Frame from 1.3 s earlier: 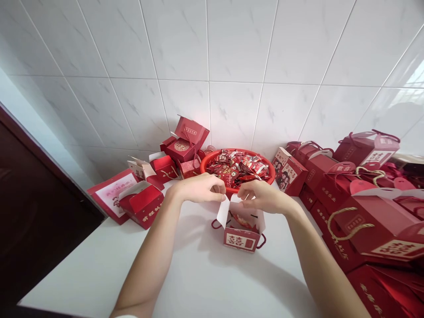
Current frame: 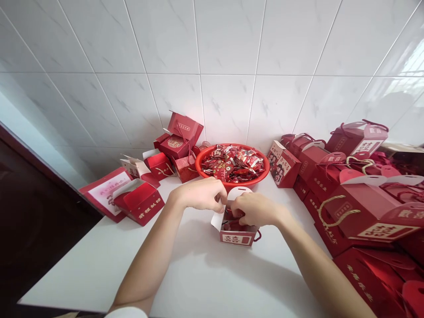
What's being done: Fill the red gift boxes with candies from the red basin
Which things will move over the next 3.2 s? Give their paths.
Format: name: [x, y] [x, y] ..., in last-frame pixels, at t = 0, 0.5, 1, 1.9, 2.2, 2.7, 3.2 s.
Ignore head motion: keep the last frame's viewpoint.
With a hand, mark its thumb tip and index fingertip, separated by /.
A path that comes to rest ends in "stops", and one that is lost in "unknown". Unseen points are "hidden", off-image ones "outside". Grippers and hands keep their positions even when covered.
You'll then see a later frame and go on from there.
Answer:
red double-happiness gift box with rope handles: [238, 224] [235, 227] [235, 229] [234, 231] [233, 232] [245, 227] [238, 222]
left hand: [221, 211]/[223, 213] [222, 206]/[222, 211] [237, 230]/[239, 215] [229, 222]/[232, 215] [232, 226]/[234, 214] [225, 206]/[236, 198] [259, 201]/[263, 175]
right hand: [244, 217]/[242, 221] [256, 210]/[251, 203] [246, 213]/[251, 218] [256, 207]/[261, 216] [244, 223]/[239, 213] [245, 218]/[248, 215] [237, 197]/[249, 201]

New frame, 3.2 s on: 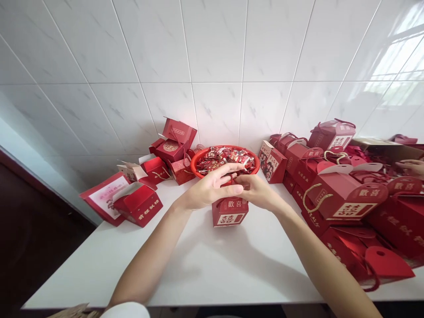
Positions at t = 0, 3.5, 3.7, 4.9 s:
red double-happiness gift box with rope handles: [230, 209] [359, 145] stops
red double-happiness gift box with rope handles: hidden [177, 152] [181, 159] [219, 225]
left hand: [245, 188]/[249, 169] [191, 128]/[189, 133] unknown
right hand: [228, 190]/[240, 193] [213, 192]/[214, 195] [215, 189]/[216, 192] [228, 182]/[228, 185]

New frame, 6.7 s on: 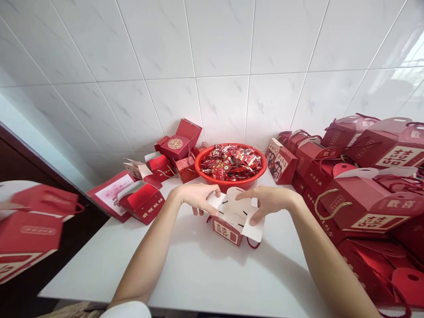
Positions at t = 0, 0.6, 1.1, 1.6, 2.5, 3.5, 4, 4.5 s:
red wrapped candy: hidden hidden hidden [223, 162] [226, 162] [231, 219] [231, 219] hidden
red patterned candy packet: hidden hidden [245, 156] [244, 160] [251, 159] [241, 218] [241, 218] hidden
left hand: [218, 218]/[219, 199] [219, 167]/[219, 165] [219, 163]/[227, 158] [222, 154]/[222, 151] [232, 164]/[231, 162] [220, 217]/[220, 207] [224, 223]/[226, 208] [236, 219]/[228, 208]
right hand: [251, 224]/[235, 200] [241, 167]/[240, 168] [239, 154]/[243, 158] [242, 153]/[244, 153] [249, 149]/[251, 154] [232, 195]/[230, 196] [256, 217]/[245, 198] [241, 209]/[245, 192]

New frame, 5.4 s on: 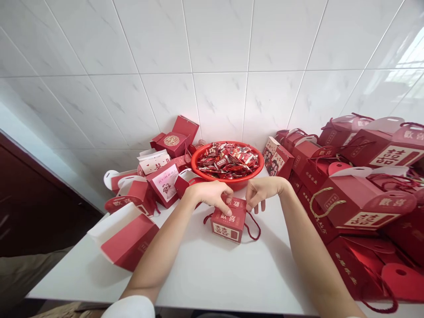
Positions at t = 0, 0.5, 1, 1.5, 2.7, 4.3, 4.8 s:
red double-happiness gift box with rope handles: [229, 220] [229, 215] [236, 217] [238, 216] [239, 202] [399, 135] [384, 148]
left hand: [232, 218]/[225, 206] [234, 214]/[222, 200] [230, 213]/[234, 198] [220, 208]/[232, 199] [229, 176]/[229, 169] [189, 156]/[189, 154] [190, 158]/[191, 155]
right hand: [246, 216]/[249, 213] [249, 198]/[245, 194] [239, 209]/[233, 202] [237, 210]/[234, 205] [245, 172]/[249, 173] outside [388, 109]/[385, 110]

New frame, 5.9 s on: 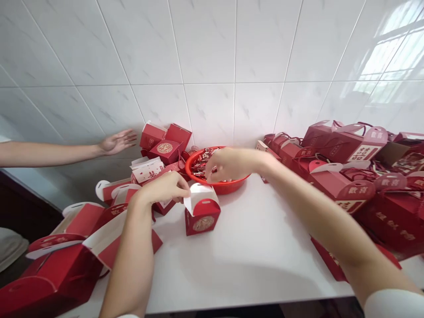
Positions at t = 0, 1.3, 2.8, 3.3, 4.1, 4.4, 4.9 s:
red gift box with round gold emblem: [202, 210] hidden [218, 220] stops
bunch of red and gold candy packets: hidden [233, 165] [231, 157] [238, 159] [236, 160] [241, 158] [260, 151]
red and white candy packet: hidden hidden hidden [207, 171] [210, 167] [205, 161] hidden
right hand: [210, 182]/[212, 185] [231, 172]/[228, 169] [230, 153]/[230, 153] [234, 154]/[236, 156] [231, 155]/[230, 158] [237, 150]/[236, 154] [260, 141]/[259, 143]

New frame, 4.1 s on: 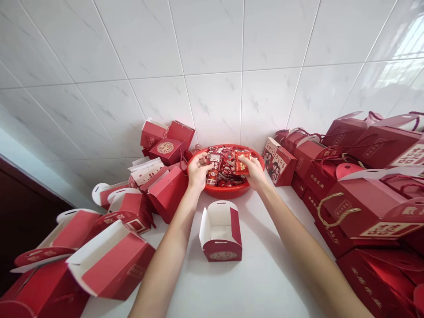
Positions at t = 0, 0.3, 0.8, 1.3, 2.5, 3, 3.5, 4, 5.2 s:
red gift box with round gold emblem: [221, 234] [221, 234] [221, 234] [221, 234] [221, 234] [221, 234] [219, 236] [245, 224] [248, 231]
bunch of red and gold candy packets: [242, 163] [249, 160] [273, 151] [273, 151] [278, 146] [268, 151] [257, 160] [244, 196] [247, 220]
red and white candy packet: [213, 169] [207, 162] hidden hidden hidden hidden hidden hidden hidden
small wrapped candy: hidden hidden hidden hidden [249, 157] [231, 188] hidden hidden hidden
left hand: [214, 164]/[207, 154] [212, 164]/[210, 157] [238, 158]/[246, 154] [239, 159]/[245, 156] [252, 155]/[254, 160] [236, 184]/[235, 191] [212, 218]/[217, 217] [224, 204]/[235, 198] unknown
right hand: [237, 156]/[236, 159] [244, 150]/[243, 154] [272, 139]/[272, 141] [269, 142]/[269, 142] [277, 139]/[280, 137] [265, 143]/[262, 135] [248, 155]/[242, 144] [235, 196]/[249, 193] [236, 206]/[240, 208]

